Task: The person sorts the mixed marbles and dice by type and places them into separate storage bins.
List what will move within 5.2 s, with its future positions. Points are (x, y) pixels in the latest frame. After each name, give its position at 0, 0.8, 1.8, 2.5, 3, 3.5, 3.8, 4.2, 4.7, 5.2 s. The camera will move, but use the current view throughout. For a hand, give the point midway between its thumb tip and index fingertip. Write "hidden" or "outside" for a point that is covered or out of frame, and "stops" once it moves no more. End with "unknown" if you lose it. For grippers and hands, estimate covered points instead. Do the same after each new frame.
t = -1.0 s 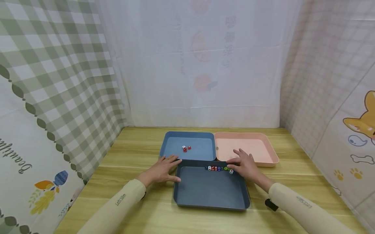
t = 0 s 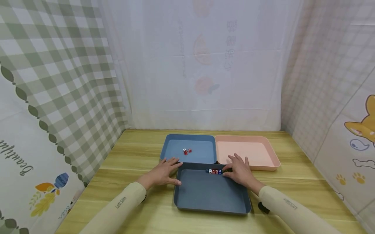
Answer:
clear grey-green marble: hidden (224, 172) (226, 161) (234, 153) (236, 151) (236, 151) (223, 153) stops
right hand: (228, 175) (228, 174) (231, 163) (239, 155) (242, 153) (243, 152) (243, 152) (243, 153) (241, 155) (239, 157)

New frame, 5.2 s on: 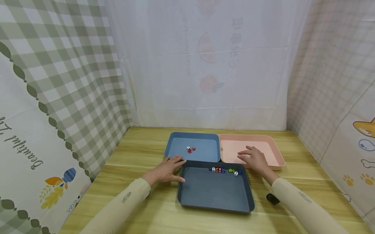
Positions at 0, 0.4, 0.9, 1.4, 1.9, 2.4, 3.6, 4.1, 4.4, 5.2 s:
yellow-green marble: (230, 170) (230, 170) (230, 170) (230, 170) (230, 170) (229, 172) (229, 162) (232, 155) (235, 151) (240, 147)
right hand: (243, 156) (240, 163) (238, 169) (236, 173) (235, 173) (234, 175) (234, 165) (237, 157) (240, 151) (244, 149)

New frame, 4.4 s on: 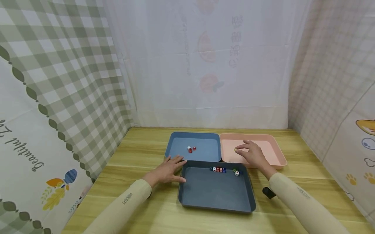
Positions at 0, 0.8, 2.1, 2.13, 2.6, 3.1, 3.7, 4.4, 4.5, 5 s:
yellow-green marble: (236, 150) (241, 147) (224, 157) (224, 157) hidden hidden hidden hidden hidden hidden
right hand: (241, 151) (245, 148) (244, 150) (244, 150) (243, 153) (242, 158) (240, 169) (239, 173) stops

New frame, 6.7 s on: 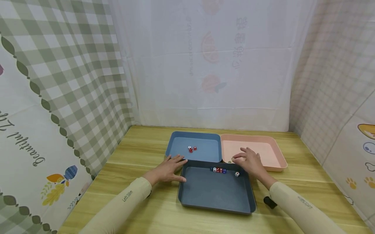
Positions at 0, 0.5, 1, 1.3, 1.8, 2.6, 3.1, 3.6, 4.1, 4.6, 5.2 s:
olive green marble: (233, 159) (235, 154) (237, 150) (238, 149) (238, 149) (222, 150) stops
right hand: (238, 161) (241, 156) (243, 152) (245, 151) (245, 149) (248, 151) (245, 154) (245, 156) (242, 161) (242, 167) (245, 173)

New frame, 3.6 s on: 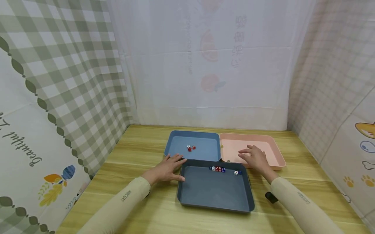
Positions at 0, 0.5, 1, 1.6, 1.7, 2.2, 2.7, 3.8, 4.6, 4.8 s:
blue marble: (240, 172) (240, 172) (240, 172) (239, 173) (239, 173) (239, 173) (238, 167) (240, 148) (230, 145) (230, 145)
right hand: (244, 155) (241, 160) (241, 166) (243, 172) (243, 173) (244, 176) (242, 169) (243, 149) (246, 146) (247, 146)

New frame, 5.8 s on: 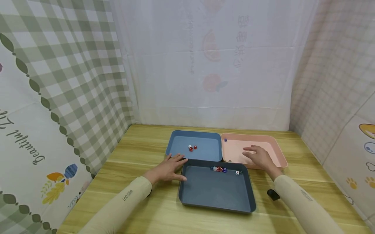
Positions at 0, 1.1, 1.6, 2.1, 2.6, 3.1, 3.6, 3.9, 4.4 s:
dark teal marble: (241, 173) (241, 173) (241, 173) (241, 173) (241, 173) (240, 172) (239, 167) (238, 165) (238, 156)
right hand: (248, 152) (244, 164) (244, 169) (245, 173) (246, 176) (245, 175) (244, 170) (243, 167) (243, 158)

